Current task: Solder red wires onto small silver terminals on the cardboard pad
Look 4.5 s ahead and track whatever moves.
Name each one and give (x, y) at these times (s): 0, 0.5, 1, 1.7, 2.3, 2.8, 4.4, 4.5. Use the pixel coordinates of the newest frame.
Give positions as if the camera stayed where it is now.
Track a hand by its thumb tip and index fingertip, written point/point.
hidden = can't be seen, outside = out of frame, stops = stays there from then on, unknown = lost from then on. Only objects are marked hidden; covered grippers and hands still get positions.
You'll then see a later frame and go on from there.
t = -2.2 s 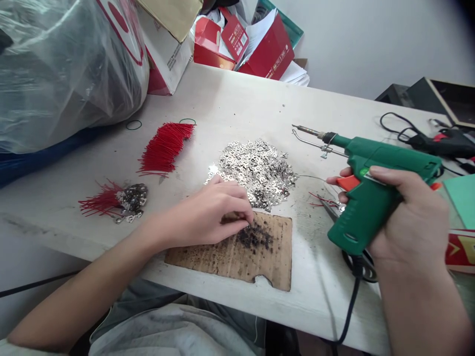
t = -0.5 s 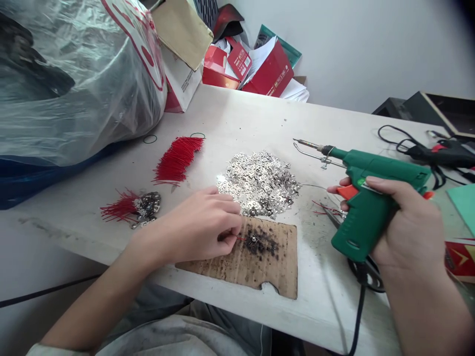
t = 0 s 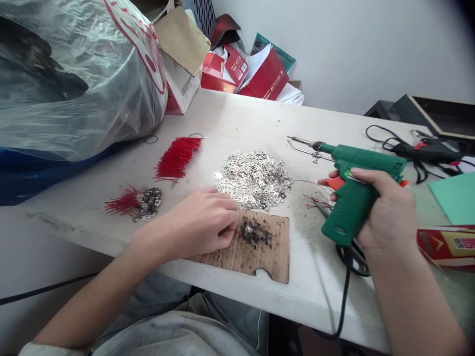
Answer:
left hand: (227, 226)/(222, 234) (227, 224)/(224, 234) (236, 241)/(240, 245) (235, 241)/(243, 242) (236, 241)/(245, 242) (234, 236)/(242, 235) (235, 233)/(241, 237) (234, 232)/(241, 235)

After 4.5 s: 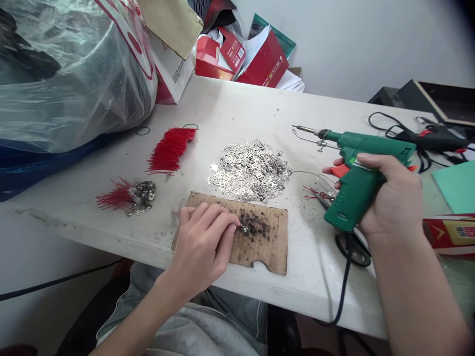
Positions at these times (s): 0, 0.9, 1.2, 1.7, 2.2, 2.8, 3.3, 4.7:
left hand: (231, 225)/(238, 228) (230, 222)/(237, 223) (229, 222)/(234, 219) (228, 224)/(235, 218) (227, 222)/(234, 218) (228, 223)/(237, 220) (229, 225)/(236, 223) (229, 233)/(232, 239)

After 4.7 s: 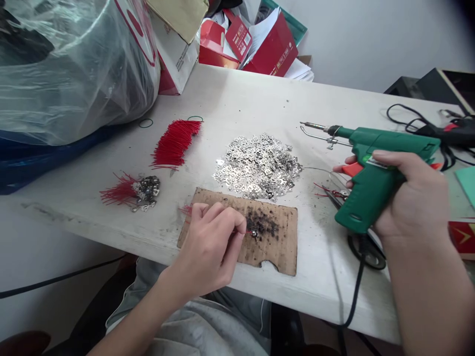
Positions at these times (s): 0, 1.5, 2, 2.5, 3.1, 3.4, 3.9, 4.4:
small bunch of red wires: (219, 223) (228, 241) (227, 240) (227, 240) (227, 229) stops
left hand: (237, 231)/(240, 238) (242, 238)/(245, 242) (240, 238)/(243, 243) (238, 236)/(241, 239) (243, 229)/(246, 235) (244, 228)/(248, 233) (246, 230)/(250, 235) (247, 232)/(250, 236)
right hand: (375, 154)/(371, 150) (376, 154)/(376, 154) (377, 157)/(376, 151) stops

